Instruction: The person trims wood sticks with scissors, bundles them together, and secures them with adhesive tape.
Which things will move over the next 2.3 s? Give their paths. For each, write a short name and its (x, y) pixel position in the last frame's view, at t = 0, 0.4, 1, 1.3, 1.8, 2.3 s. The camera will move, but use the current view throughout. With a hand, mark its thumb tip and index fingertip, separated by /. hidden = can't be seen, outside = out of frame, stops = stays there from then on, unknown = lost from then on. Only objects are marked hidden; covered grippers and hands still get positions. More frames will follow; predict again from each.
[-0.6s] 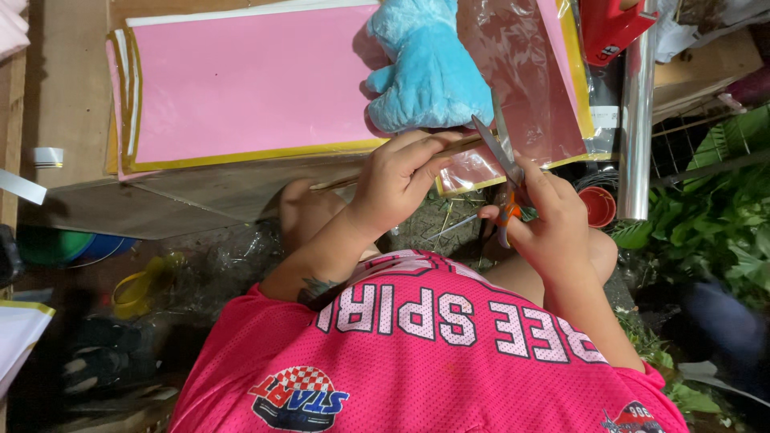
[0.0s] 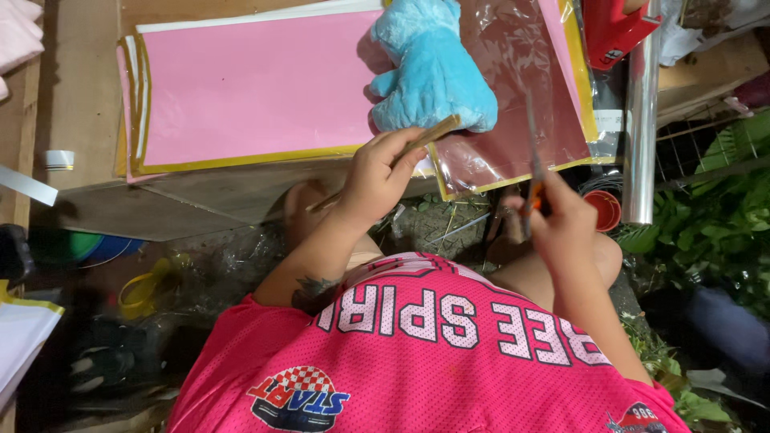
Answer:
orange-handled scissors: (535, 176) (541, 92) (533, 95) stops
bundle of wooden sticks: (397, 156) (425, 151) (480, 142) (480, 121) (495, 64) (481, 106)
blue plush toy: (431, 67) (431, 67) (422, 65) (429, 65) (417, 76) (411, 93)
left hand: (423, 147)/(427, 131) (416, 112)/(411, 106) (405, 110)/(384, 76) (411, 131)/(392, 88) (409, 142)/(392, 108) (427, 147)/(407, 102)
right hand: (503, 203)/(533, 164) (541, 113)/(555, 94) (484, 174)/(480, 153) (482, 148)/(489, 122) (478, 117)/(486, 96) (474, 141)/(474, 120)

